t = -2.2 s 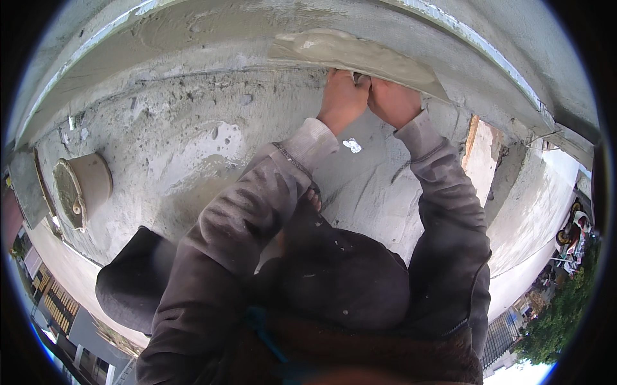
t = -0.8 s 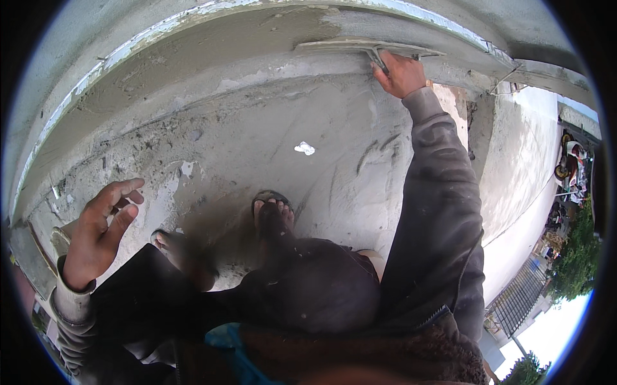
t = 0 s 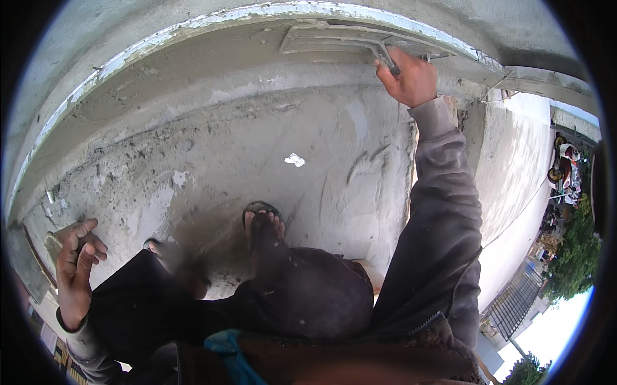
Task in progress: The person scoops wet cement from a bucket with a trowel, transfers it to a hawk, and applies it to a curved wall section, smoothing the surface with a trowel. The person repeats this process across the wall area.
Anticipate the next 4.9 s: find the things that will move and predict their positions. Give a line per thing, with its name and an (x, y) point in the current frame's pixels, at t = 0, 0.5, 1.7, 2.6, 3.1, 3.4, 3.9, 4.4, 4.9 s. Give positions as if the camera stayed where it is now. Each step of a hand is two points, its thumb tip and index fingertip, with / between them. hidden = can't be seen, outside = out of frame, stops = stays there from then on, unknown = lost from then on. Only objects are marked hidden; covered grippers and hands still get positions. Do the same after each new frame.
rectangular metal plastering trowel: (368, 43) (410, 43) (349, 38) (308, 54) (280, 88) (226, 76) (201, 36) (160, 86) (167, 101)
left hand: (88, 243)/(93, 224) (86, 234)/(90, 214) (76, 257)/(78, 230) (75, 274)/(74, 242) (86, 289)/(80, 252) (94, 326)/(82, 281) (105, 343)/(88, 293) (110, 357)/(90, 312) (101, 355)/(86, 310)
right hand: (376, 63)/(385, 58) (418, 62)/(425, 52) (360, 66)/(365, 55) (317, 78)/(325, 68) (295, 101)/(296, 77) (240, 98)/(247, 84) (207, 76)/(214, 55) (171, 107)/(178, 94) (181, 119)/(181, 100)

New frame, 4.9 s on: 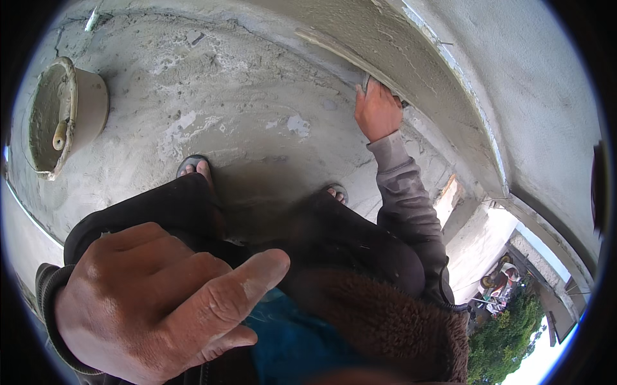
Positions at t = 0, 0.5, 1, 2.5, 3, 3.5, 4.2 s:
rectangular metal plastering trowel: (359, 65) (393, 41) (386, 80) (481, 132) (472, 140) (542, 203) (465, 171)
left hand: (263, 354)/(272, 252) (266, 344)/(277, 248) (261, 337)/(262, 234) (290, 214)/(281, 128) (318, 152)/(293, 90) (334, 163)/(312, 95) (298, 150)/(256, 80)
right hand: (358, 88)/(371, 78) (367, 61)/(383, 53) (373, 98)/(383, 91) (463, 148)/(465, 143) (467, 151)/(458, 147) (546, 214)/(547, 200) (459, 179)/(466, 172)

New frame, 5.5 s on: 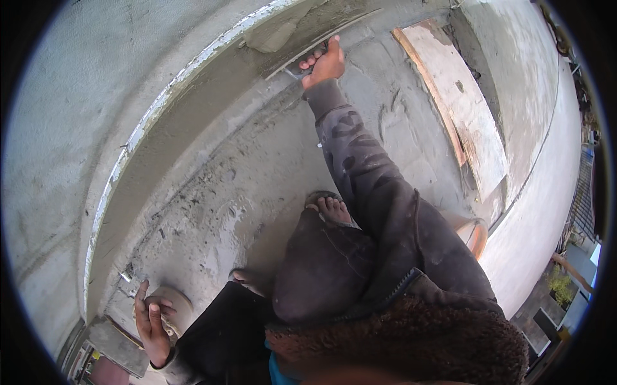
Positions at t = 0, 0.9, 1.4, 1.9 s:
rectangular metal plastering trowel: (318, 43) (199, 97) (335, 50) (313, 39)
left hand: (152, 301)/(146, 281) (162, 334)/(149, 310) (149, 302)/(142, 282) (145, 284)/(138, 267)
right hand: (336, 36)/(323, 42) (201, 111)/(204, 106) (357, 46)/(342, 41) (337, 34)/(323, 38)

